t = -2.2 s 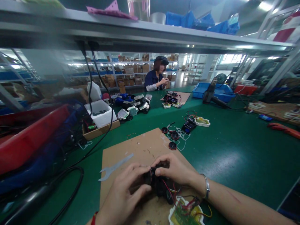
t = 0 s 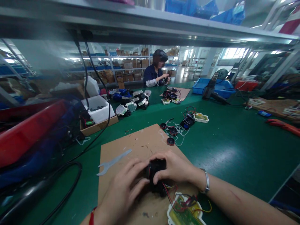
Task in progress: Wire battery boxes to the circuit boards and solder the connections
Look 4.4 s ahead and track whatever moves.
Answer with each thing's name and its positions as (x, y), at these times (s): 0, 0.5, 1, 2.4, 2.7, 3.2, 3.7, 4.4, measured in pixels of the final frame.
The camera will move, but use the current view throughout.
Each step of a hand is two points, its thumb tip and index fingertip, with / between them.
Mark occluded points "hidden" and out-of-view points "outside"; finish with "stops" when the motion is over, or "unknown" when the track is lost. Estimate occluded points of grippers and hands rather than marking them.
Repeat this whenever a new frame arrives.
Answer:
black battery box housing: (157, 173) (159, 171) (158, 174) (158, 163) (157, 165) (159, 166) (158, 167) (158, 160)
flat silver wrench: (113, 162) (113, 162) (113, 162) (128, 175) (128, 173) (134, 171) (137, 170) (131, 164)
right hand: (151, 188)/(146, 167) (151, 191)/(147, 171) (152, 195)/(148, 171) (154, 180)/(150, 156) (153, 183)/(149, 158) (154, 180)/(151, 159) (155, 190)/(151, 158) (154, 173)/(154, 151)

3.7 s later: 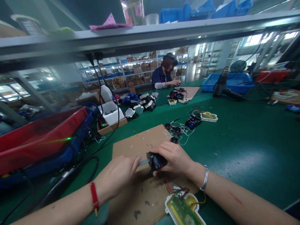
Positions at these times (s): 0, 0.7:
left hand: (139, 159)/(133, 172) (138, 157)/(136, 157)
right hand: (153, 180)/(151, 154) (154, 167)/(156, 148)

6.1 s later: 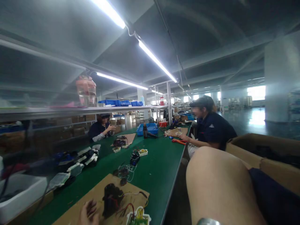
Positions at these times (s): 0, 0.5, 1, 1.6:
round black cap: (123, 182) (123, 182) (123, 182) (123, 166)

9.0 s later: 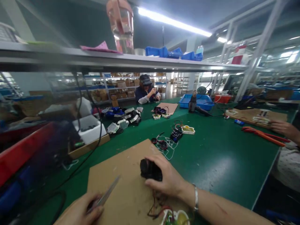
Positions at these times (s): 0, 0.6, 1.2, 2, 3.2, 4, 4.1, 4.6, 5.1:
black battery box housing: (151, 170) (148, 178) (148, 172) (147, 171) (154, 168) (142, 170) stops
green circuit board in white cover: (175, 219) (175, 219) (175, 219) (175, 219) outside (138, 213) stops
flat silver wrench: hidden (117, 202) (129, 187) (126, 177) (113, 189) stops
round black cap: (144, 166) (140, 175) (140, 171) (140, 171) hidden hidden hidden hidden hidden
thin white gasket loop: hidden hidden hidden hidden hidden (167, 152) (168, 146) (164, 144) (131, 217)
right hand: (145, 186)/(145, 159) (144, 194)/(140, 166) (145, 186)/(138, 163) (143, 183)/(138, 161) (157, 159)/(156, 157) (171, 156)/(171, 157) (172, 147)/(172, 149) (161, 139)/(164, 141) outside/(134, 219)

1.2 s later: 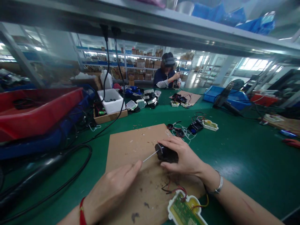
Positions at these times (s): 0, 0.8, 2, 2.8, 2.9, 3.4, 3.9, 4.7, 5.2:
black battery box housing: (167, 154) (165, 153) (170, 152) (158, 151) stops
green circuit board in white cover: (186, 211) (186, 211) (181, 210) (154, 185) (154, 185) (154, 185) (154, 185) (154, 185) (164, 190)
flat silver wrench: (144, 161) (143, 152) (129, 158) stops
thin white gasket loop: hidden hidden hidden (184, 141) (188, 136) (196, 132) (158, 191) (155, 196) (163, 191)
left hand: (129, 176)/(143, 165) (146, 155)/(138, 156) outside/(175, 187) (136, 175)/(136, 160) (136, 175)/(136, 160) (135, 163)/(135, 150) (157, 188)/(152, 186) (143, 184)/(142, 185) (146, 186)/(144, 186)
right hand: (162, 166)/(158, 143) (160, 162)/(158, 142) (175, 145)/(173, 142) (188, 146)/(188, 146) (193, 138)/(192, 139) (194, 125)/(197, 128) (164, 224)/(161, 193) (173, 196)/(171, 196) (183, 185)/(186, 185)

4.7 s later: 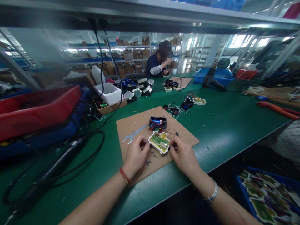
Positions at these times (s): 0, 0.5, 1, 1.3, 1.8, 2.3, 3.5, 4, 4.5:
green circuit board in white cover: (159, 142) (165, 142) (164, 145) (166, 148) (173, 155) stops
thin white gasket loop: (159, 149) (164, 141) (163, 144) (165, 145) (167, 145) (168, 136) (161, 135) (161, 121) (162, 130)
left hand: (150, 143)/(149, 144) (152, 139)/(151, 141) (151, 143)/(153, 145) (151, 144)/(153, 148) (159, 146)/(156, 148) (158, 138)/(159, 139) (153, 129)/(152, 132) (154, 119)/(153, 121) (153, 132)/(155, 132)
right hand: (172, 147)/(170, 147) (177, 135)/(179, 137) (177, 134)/(173, 134) (176, 134)/(173, 135) (180, 137)/(179, 144) (180, 130)/(178, 137) (167, 125)/(166, 131) (167, 119)/(168, 122) (172, 131)/(172, 130)

